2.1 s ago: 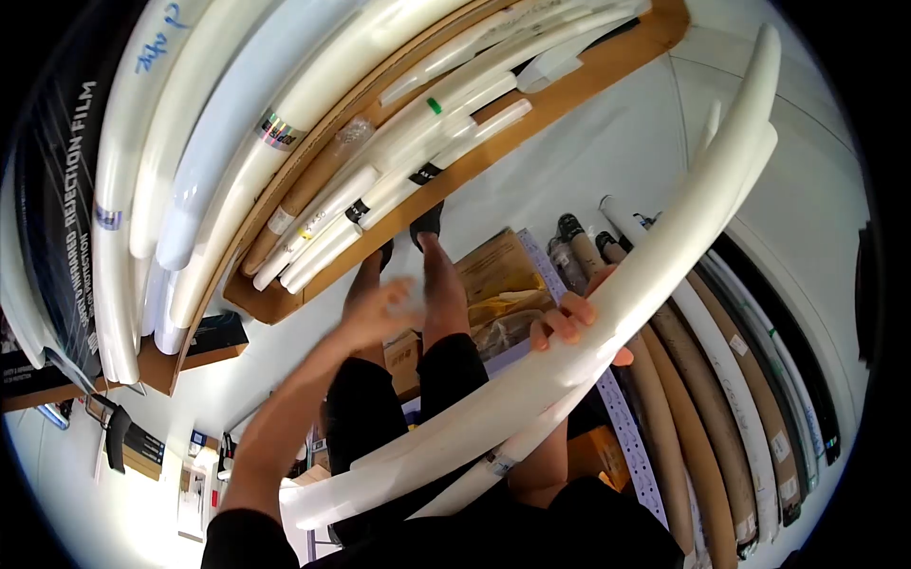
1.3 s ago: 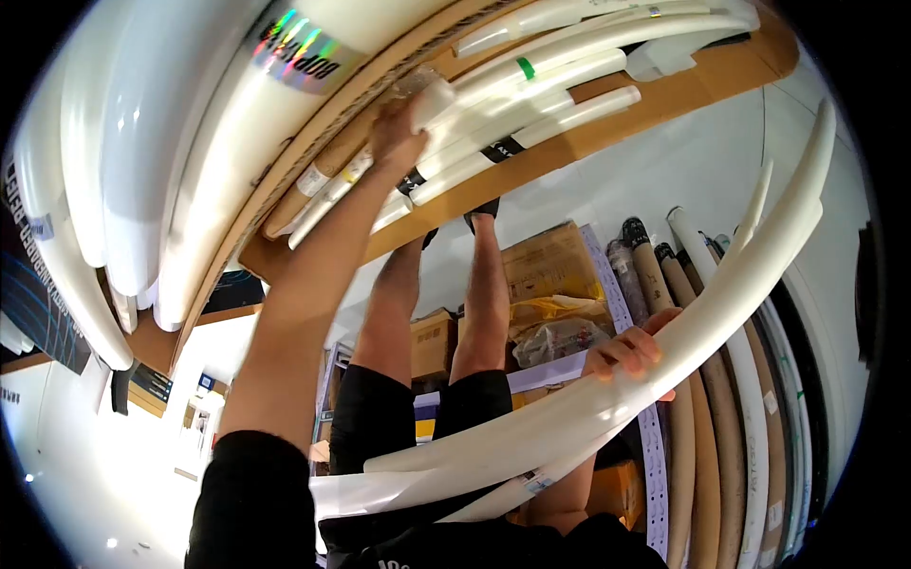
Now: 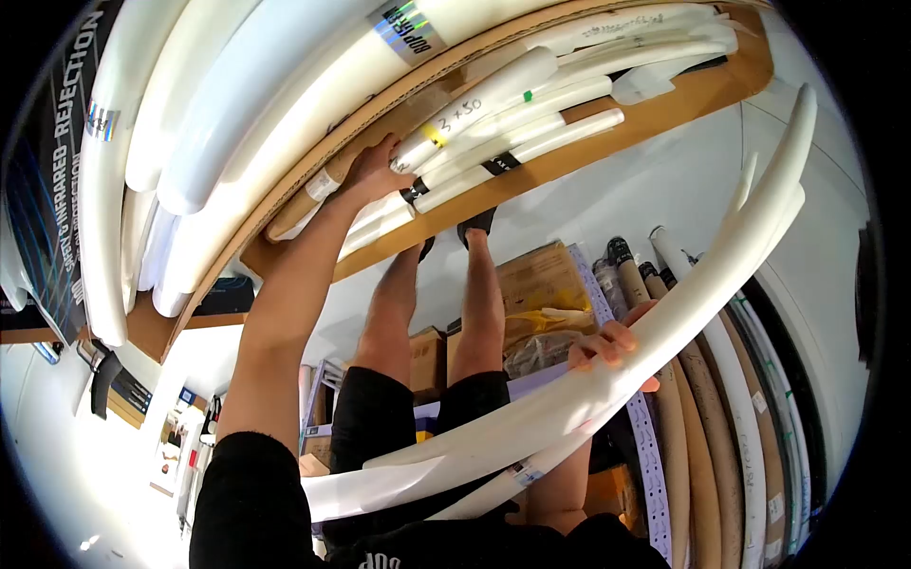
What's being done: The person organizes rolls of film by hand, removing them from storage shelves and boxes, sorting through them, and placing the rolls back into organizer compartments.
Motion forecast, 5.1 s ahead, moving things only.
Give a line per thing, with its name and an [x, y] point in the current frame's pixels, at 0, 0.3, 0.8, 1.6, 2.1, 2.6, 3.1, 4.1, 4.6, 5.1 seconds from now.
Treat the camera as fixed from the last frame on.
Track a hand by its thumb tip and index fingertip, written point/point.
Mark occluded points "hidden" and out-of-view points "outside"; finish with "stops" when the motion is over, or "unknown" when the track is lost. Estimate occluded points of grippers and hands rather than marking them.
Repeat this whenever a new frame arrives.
long white film roll with red writing: [601, 385] [607, 394] [616, 394] [645, 377] [628, 358] [621, 368] [624, 372] [637, 362] [667, 374] [671, 491]
pair of white film rolls: [576, 434] [582, 441] [598, 435] [628, 421] [611, 405] [602, 417] [605, 420] [625, 404] [666, 410] [691, 510]
white film roll with yellow tape: [434, 135] [534, 58] [617, 45] stops
long white film roll with green tape: [528, 97] [528, 97] [528, 97] [528, 97] [527, 96] [567, 102] [543, 89] [510, 111] [490, 149] [427, 345]
left hand: [409, 177]/[399, 141] [483, 111]/[478, 64] [374, 242]/[362, 219] [458, 129]/[437, 102] [415, 158]/[411, 138] [452, 186]/[447, 185] [432, 160]/[418, 141] [380, 186]/[369, 173] [345, 263]/[331, 247] [222, 432]/[201, 431]
right hand: [649, 393]/[654, 304] [650, 403]/[649, 316] [651, 407]/[647, 336] [681, 388]/[677, 313] [660, 363]/[649, 301] [651, 363]/[644, 313] [651, 356]/[645, 322] [664, 351]/[656, 311] [698, 392]/[682, 341] [737, 497]/[732, 419]

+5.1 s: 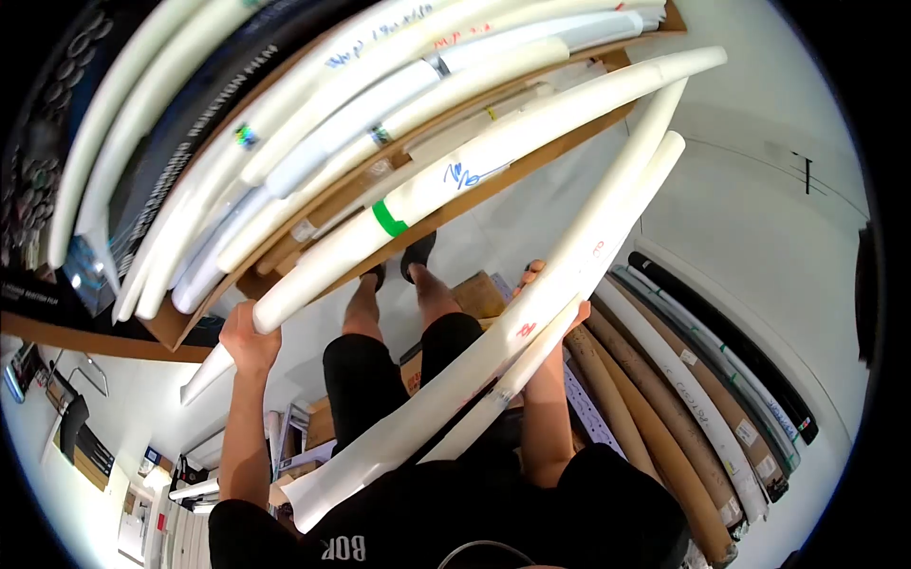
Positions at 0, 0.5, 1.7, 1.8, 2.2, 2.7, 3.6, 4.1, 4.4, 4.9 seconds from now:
long white film roll with red writing: [534, 309] [505, 385] [366, 353] [360, 355] [431, 389] [518, 378] [469, 368] [448, 375] [426, 376] [452, 325]
pair of white film rolls: [559, 323] [605, 378] [632, 337] [634, 336] [634, 363] [631, 369] [501, 384] [483, 393] [470, 384] [475, 343]
long white film roll with green tape: [389, 218] [134, 417] hidden hidden [74, 485] [79, 84] outside outside hidden hidden
left hand: [270, 313]/[260, 307] [131, 487]/[118, 490] outside outside [139, 521]/[131, 521] [59, 306]/[50, 291] [149, 65]/[154, 42] [124, 38]/[123, 24] [267, 299]/[274, 270] [387, 245]/[380, 236]
right hand: [588, 304]/[546, 257] [666, 371]/[640, 292] [708, 360]/[687, 267] [710, 356]/[685, 267] [710, 364]/[695, 289] [686, 359]/[666, 285] [536, 383]/[520, 322] [520, 381]/[499, 325] [503, 365]/[480, 315] [491, 328]/[469, 303]

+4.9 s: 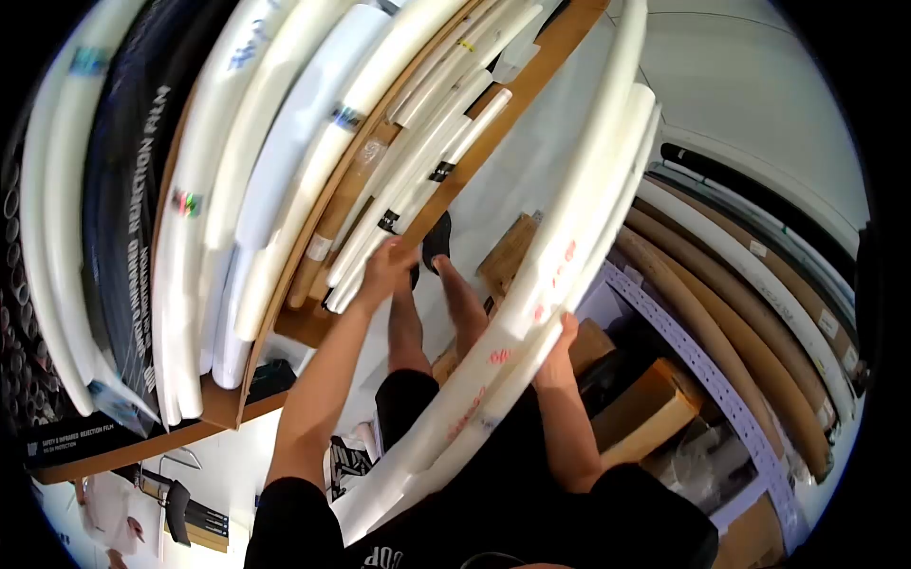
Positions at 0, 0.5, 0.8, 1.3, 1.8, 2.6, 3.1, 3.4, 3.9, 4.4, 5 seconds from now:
long white film roll with red writing: [520, 316] [556, 276] [564, 266] [555, 255] [533, 245] [523, 205] [525, 215] [523, 216] [521, 219] [522, 220] hidden
pair of white film rolls: [552, 330] [537, 326] [546, 313] [559, 224] [548, 212] [540, 181] [544, 190] [539, 191] [538, 194] [538, 195] hidden
white film roll with yellow tape: [465, 46] [465, 46] [462, 54] [461, 64] [460, 69] [492, 56] stops
thin white film roll with red mark: hidden hidden hidden hidden hidden [463, 85] [428, 107] [428, 123] [433, 109] [412, 93] [412, 93]
left hand: [411, 237]/[400, 228] [427, 110]/[411, 93] [410, 119]/[402, 99] [424, 132]/[409, 123] [425, 143]/[409, 128] [432, 132]/[414, 107] [396, 150]/[389, 139] [408, 153]/[409, 145] [422, 145]/[410, 129] [417, 130]/[408, 137] [405, 151]/[406, 148]
right hand: [568, 310]/[531, 280] [580, 285]/[552, 246] [587, 268]/[559, 230] [578, 241]/[548, 208] [560, 215]/[537, 189] [557, 201]/[529, 170] [563, 205]/[535, 180] [560, 207]/[530, 184] stops

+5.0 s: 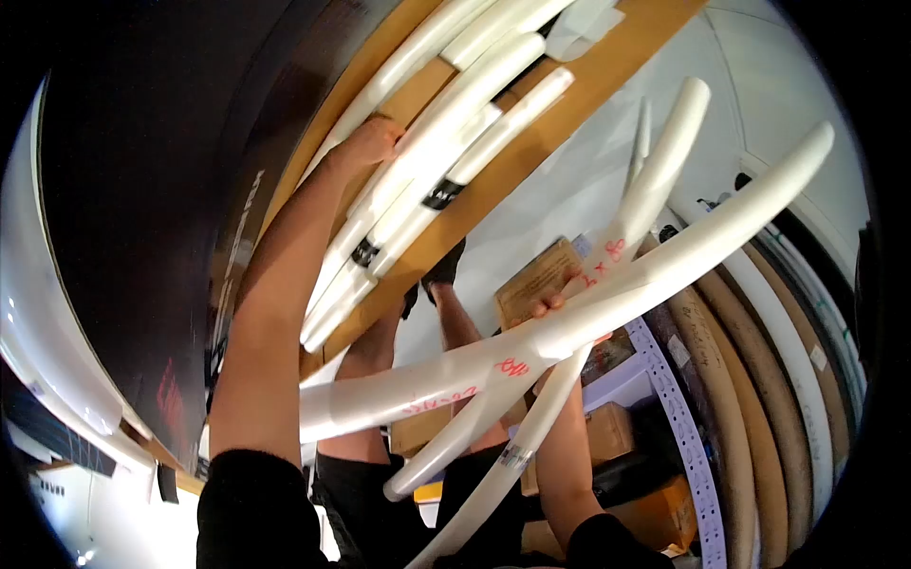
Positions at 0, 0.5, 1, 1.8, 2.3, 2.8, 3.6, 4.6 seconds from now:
long white film roll with red writing: hidden hidden hidden [557, 342] [546, 345] [538, 345] [509, 356] hidden
pair of white film rolls: hidden hidden hidden [584, 303] [577, 303] [569, 304] [549, 310] hidden
white film roll with foil sticker and red writing: [441, 102] [427, 109] [500, 46] [520, 41] [463, 85] [463, 85] [463, 85] hidden
white film roll marked 240x70 in blue: [406, 164] [406, 164] hidden hidden [398, 155] [385, 209] [388, 239] [406, 158]
left hand: [393, 154]/[397, 148] [354, 195]/[344, 185] [362, 195]/[377, 198] [393, 190]/[389, 177] [381, 201]/[367, 167] [363, 236]/[377, 216] [366, 277]/[384, 270] [361, 268]/[356, 246]

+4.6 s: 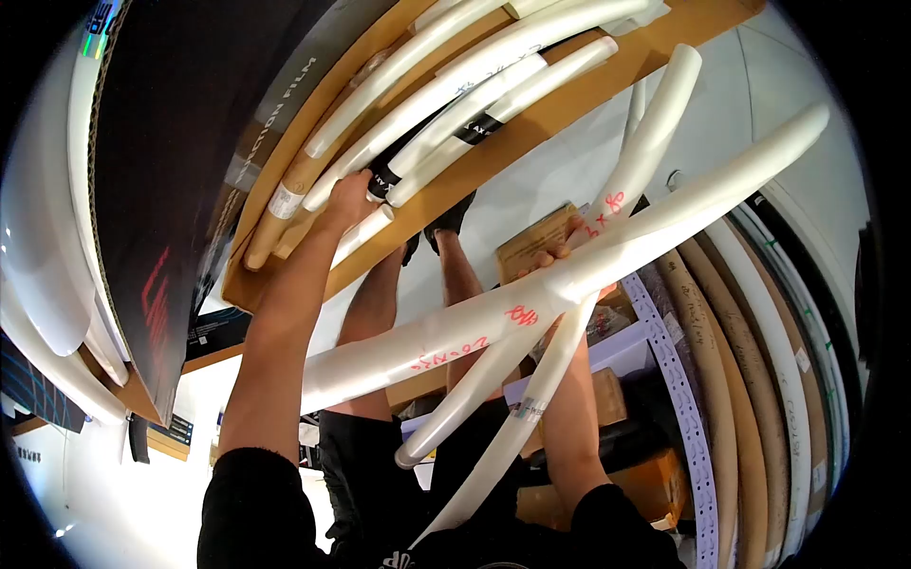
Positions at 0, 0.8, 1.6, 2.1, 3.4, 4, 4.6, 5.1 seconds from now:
pair of white film rolls: hidden hidden hidden [581, 249] [585, 247] [576, 250] [563, 250] [565, 245]
white film roll with black band, marked 150x68: [382, 181] [384, 178] [379, 169] [361, 84] [404, 95] stops
short white film roll with blue writing: [359, 236] [359, 236] [359, 236] [359, 236] [359, 236] [325, 214] [331, 219] [328, 238]
left hand: [372, 202]/[369, 179] [364, 178]/[374, 198] [352, 166]/[370, 191] [347, 130]/[335, 96] [430, 177]/[415, 149] [326, 238]/[313, 215] [316, 248]/[301, 232] [326, 288]/[313, 272]

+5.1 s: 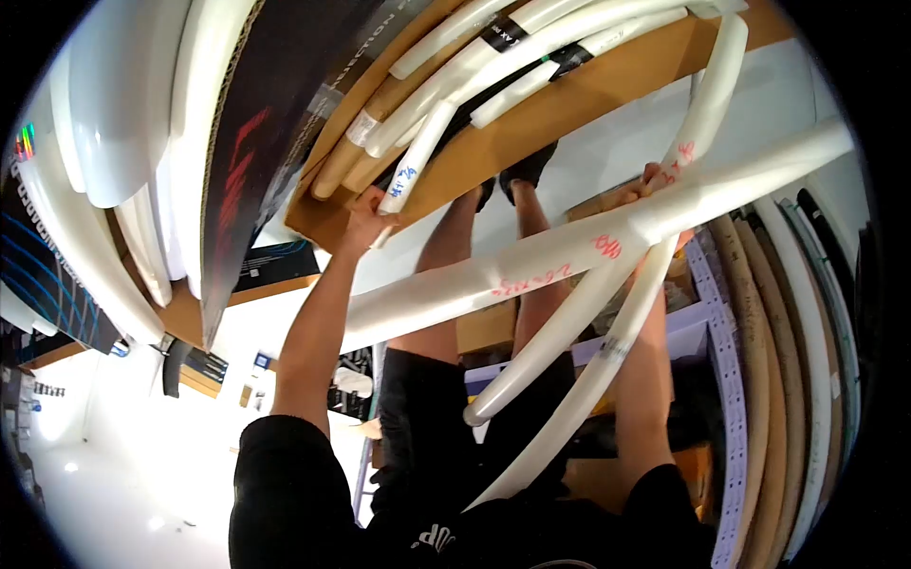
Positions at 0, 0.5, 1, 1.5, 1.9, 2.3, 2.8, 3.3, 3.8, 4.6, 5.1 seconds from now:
long white film roll with red writing: [626, 228] [630, 232] [642, 232] [669, 240] [653, 228] [645, 227] [615, 220] outside outside hidden hidden
pair of white film rolls: [660, 192] [652, 228] [670, 236] [710, 246] [693, 236] [677, 249] [695, 306] [755, 565] hidden hidden hidden
short white film roll with blue writing: [410, 168] [510, 125] [749, 217] hidden hidden hidden hidden hidden hidden hidden hidden
left hand: [403, 217]/[390, 200] [580, 179]/[568, 168] [692, 349]/[683, 275] unknown
right hand: [700, 234]/[651, 168] [688, 226]/[648, 170] [710, 227]/[687, 157] [751, 246]/[708, 163] [722, 220]/[680, 163] [707, 230]/[667, 177] [720, 304]/[705, 233] unknown

